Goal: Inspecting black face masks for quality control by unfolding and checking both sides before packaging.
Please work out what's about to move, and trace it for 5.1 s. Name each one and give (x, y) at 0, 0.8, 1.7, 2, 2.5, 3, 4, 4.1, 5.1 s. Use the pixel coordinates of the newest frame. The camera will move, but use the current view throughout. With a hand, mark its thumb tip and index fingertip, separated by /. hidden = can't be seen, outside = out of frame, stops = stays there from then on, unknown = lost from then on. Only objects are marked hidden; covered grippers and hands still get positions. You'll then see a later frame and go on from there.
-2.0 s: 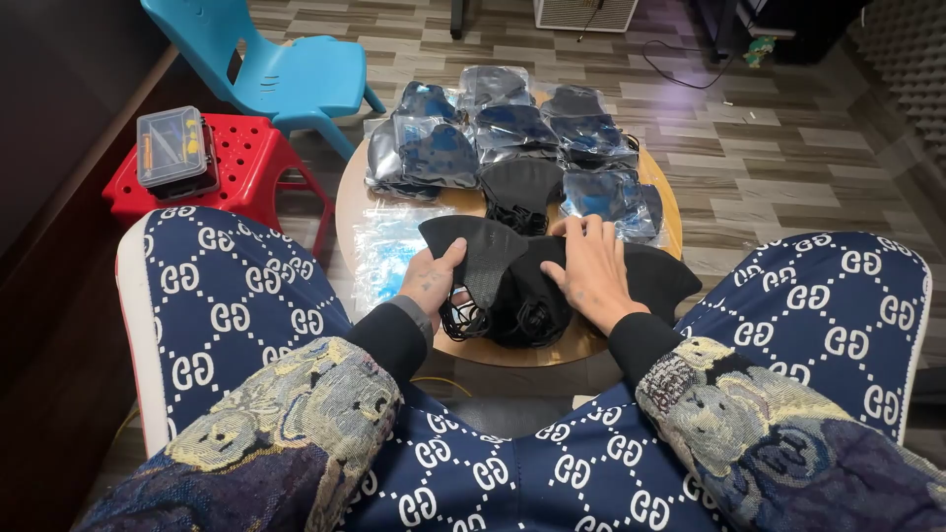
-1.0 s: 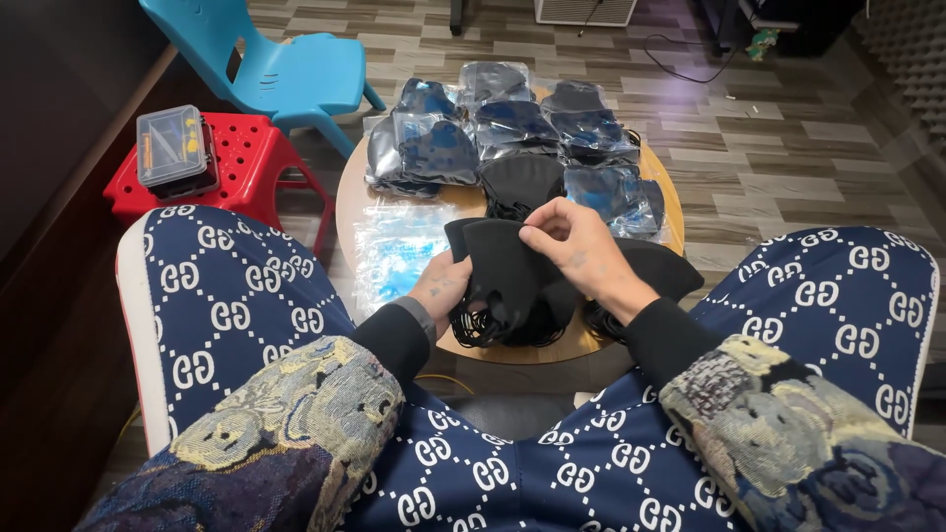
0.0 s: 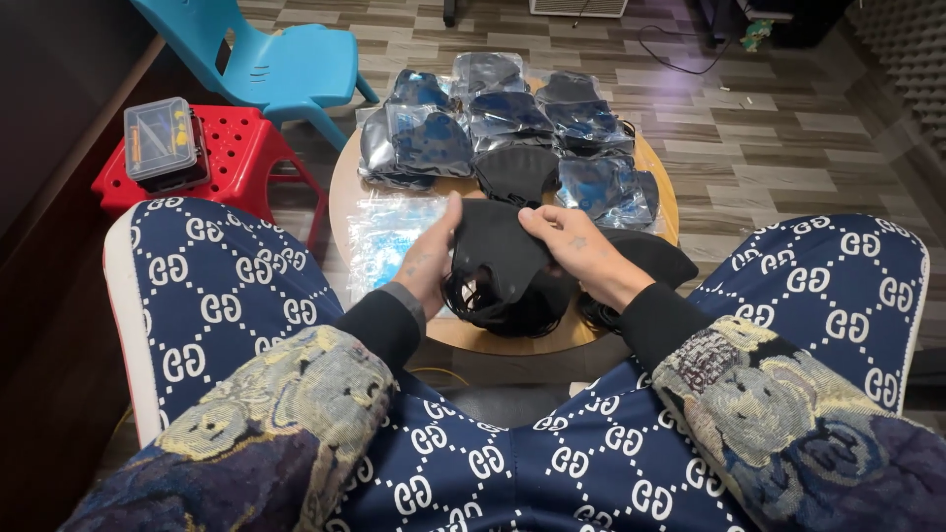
bunch of black face masks: (495, 247) (499, 253) (474, 248) (474, 248) (470, 248) (459, 239) (496, 250) (497, 250) (477, 248)
black face mask: hidden hidden (533, 265) (533, 265) (543, 245) (508, 253) (499, 250) (500, 250) hidden
left hand: (462, 185)/(485, 201) (491, 205)/(493, 224) (459, 220)/(451, 238) (462, 222)/(454, 239) (457, 220)/(451, 237) (485, 222)/(484, 242) (465, 194)/(484, 215) (454, 192)/(478, 203) (467, 225)/(462, 237)
right hand: (521, 210)/(521, 237) (516, 209)/(513, 234) (542, 261)/(554, 229) (545, 254)/(557, 230) (571, 212)/(567, 209) (526, 213)/(520, 201) (522, 211)/(524, 240) (523, 211)/(524, 241) (543, 234)/(547, 235)

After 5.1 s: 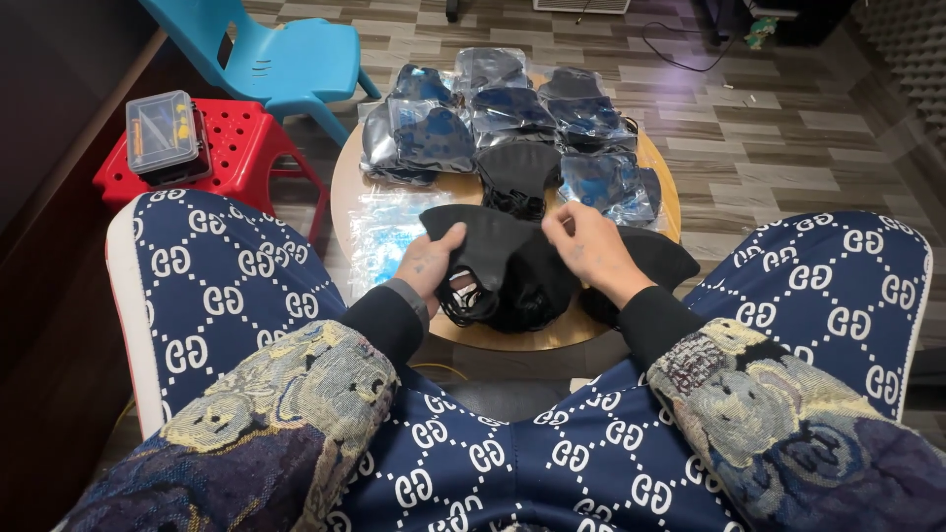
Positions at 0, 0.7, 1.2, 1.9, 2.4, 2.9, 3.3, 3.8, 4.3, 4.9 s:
bunch of black face masks: (479, 244) (477, 243) (465, 238) (472, 248) (499, 255) (504, 246) (504, 251) (473, 244) (469, 241) (460, 238)
black face mask: hidden (536, 260) (563, 238) (506, 258) (507, 255) (505, 246) (505, 251) hidden hidden hidden
black face mask: hidden hidden hidden hidden hidden hidden hidden (530, 264) (530, 264) (561, 236)
left hand: (469, 221)/(464, 233) (468, 221)/(462, 233) (452, 215)/(445, 227) (506, 227)/(505, 245) (488, 213)/(491, 235) (458, 188)/(481, 184) (466, 193)/(494, 204) (456, 221)/(450, 235) (454, 217)/(449, 230) (442, 216)/(436, 229)
right hand: (545, 230)/(550, 232) (553, 246)/(565, 226) (581, 204)/(577, 201) (518, 232)/(531, 224) (520, 217)/(526, 223) (526, 211)/(518, 236) (521, 207)/(522, 237) (533, 234)/(536, 236) (540, 255)/(557, 226) (579, 199)/(576, 197)

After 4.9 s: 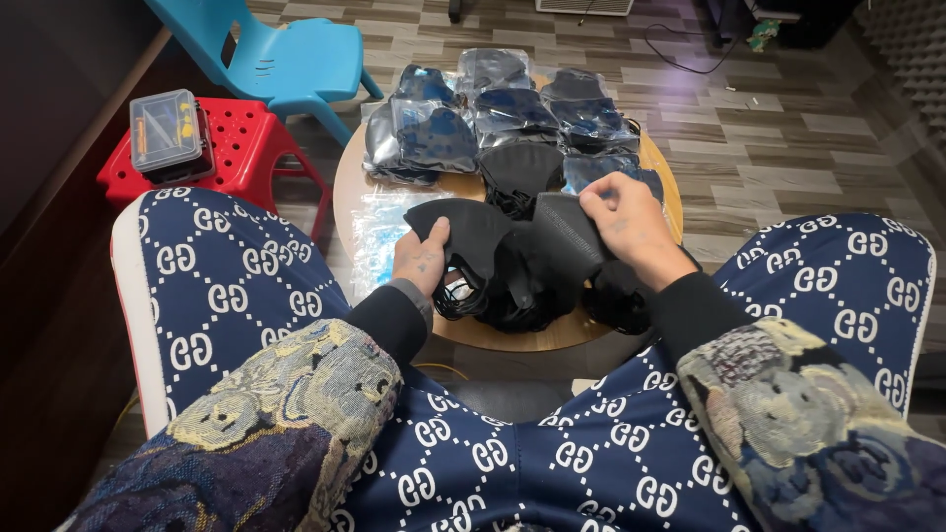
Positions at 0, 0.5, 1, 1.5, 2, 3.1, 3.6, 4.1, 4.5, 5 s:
bunch of black face masks: (463, 238) (464, 238) (503, 254) (508, 247) (511, 250) (541, 211) stops
black face mask: (565, 236) (511, 256) (509, 254) (510, 247) (513, 250) hidden hidden hidden hidden hidden
left hand: (445, 215)/(439, 229) (498, 216)/(490, 237) (485, 202)/(498, 236) (462, 189)/(484, 194) (465, 190)/(495, 191) (408, 223)/(397, 222) (426, 249)/(392, 241) (395, 247)/(358, 244) (383, 243)/(365, 240) (398, 213)/(378, 211)
right hand: (582, 199)/(580, 197) (524, 216)/(522, 206) (525, 217)/(529, 214) (538, 201)/(533, 224) (535, 203)/(527, 229) (551, 192)/(556, 202) stops

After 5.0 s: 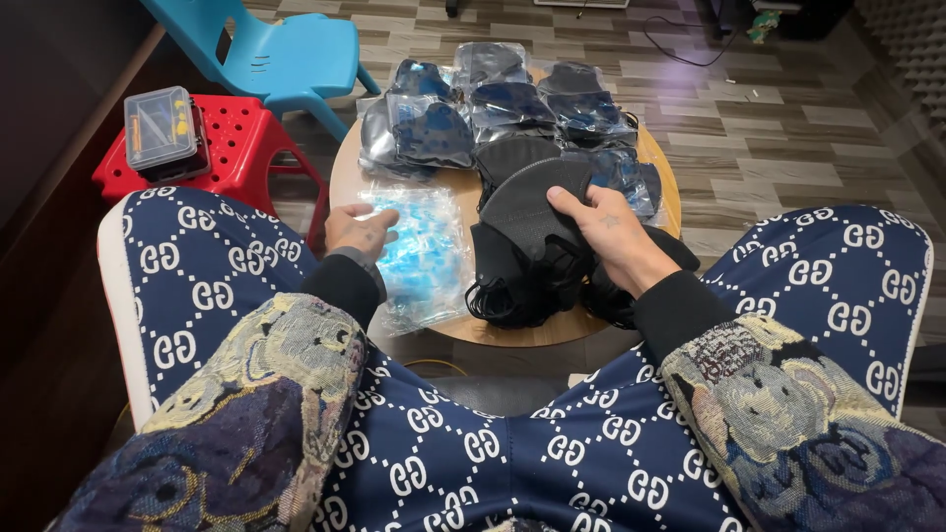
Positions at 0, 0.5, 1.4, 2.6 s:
bunch of black face masks: (534, 207) (576, 168) (518, 249) (516, 241)
clear plastic bag: (415, 241) (429, 192) (510, 262) (519, 238)
left hand: (391, 211)/(371, 209) (452, 208)/(442, 196) (503, 247)/(501, 229) (496, 206)/(461, 194)
right hand: (542, 190)/(548, 197) (588, 146)/(586, 133) (529, 235)/(543, 234) (544, 219)/(545, 229)

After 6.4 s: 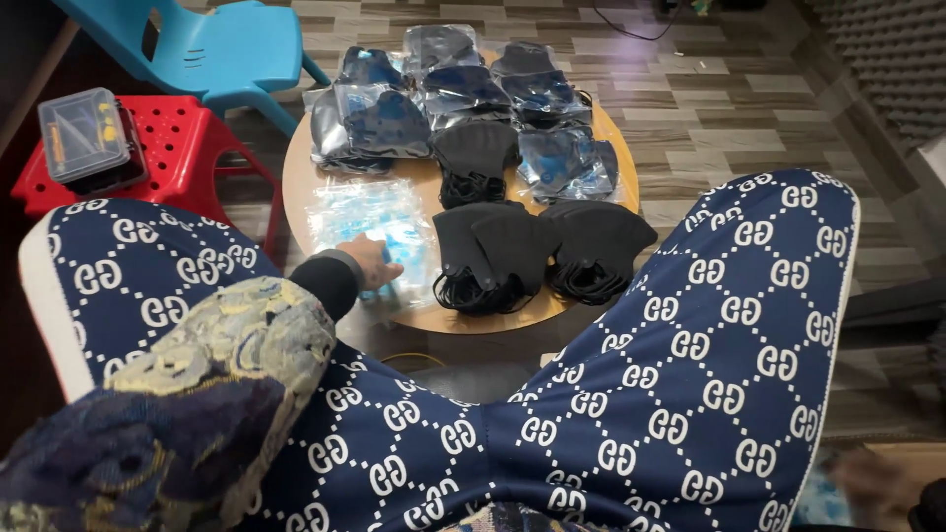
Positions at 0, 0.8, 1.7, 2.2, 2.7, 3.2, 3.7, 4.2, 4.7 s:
black face mask: (510, 248) (510, 248) (463, 228) (433, 236) (430, 237) (410, 227) (421, 233) (442, 241) (457, 232)
black face mask: hidden hidden hidden (489, 237) (489, 237) (515, 199) (460, 237) (461, 243) (461, 231)
left hand: (403, 266)/(378, 245) (408, 224)/(403, 220) (459, 196)/(455, 211) (426, 210)/(413, 223) (423, 209)/(411, 225) (397, 197)/(392, 220) (450, 201)/(450, 228) (435, 191)/(435, 221) (411, 184)/(430, 179)

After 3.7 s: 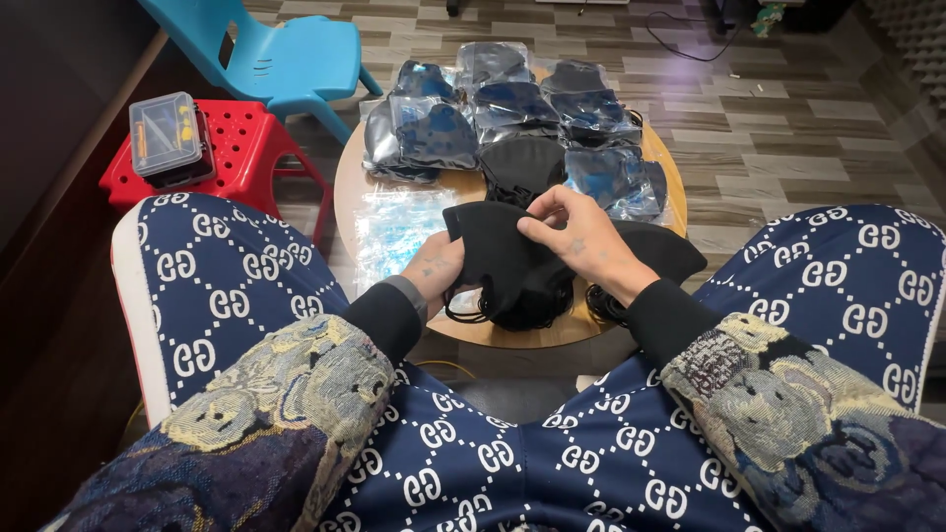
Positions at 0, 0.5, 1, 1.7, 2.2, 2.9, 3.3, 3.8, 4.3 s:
black face mask: (466, 241) (487, 251) (501, 242) (471, 245) (467, 245) (459, 239) (459, 239) (485, 251) (501, 244)
black face mask: (504, 248) (506, 254) (506, 242) (474, 245) (468, 245) (462, 239) hidden hidden hidden
black face mask: hidden hidden hidden (528, 261) (528, 261) (527, 238) (500, 250) (501, 254) (504, 244)
left hand: (498, 212)/(495, 238) (486, 201)/(481, 231) (462, 193)/(480, 189) (458, 218)/(454, 234) (457, 217)/(450, 232) (458, 212)/(448, 230) (498, 212)/(498, 238) (479, 199)/(472, 229) (453, 187)/(477, 186)
right hand: (524, 226)/(530, 217) (518, 222)/(520, 227) (528, 219)/(517, 236) (529, 234)/(530, 228) (537, 256)/(545, 221) (537, 215)/(532, 205) (516, 226)/(526, 220) (518, 215)/(522, 220) (527, 204)/(523, 227)

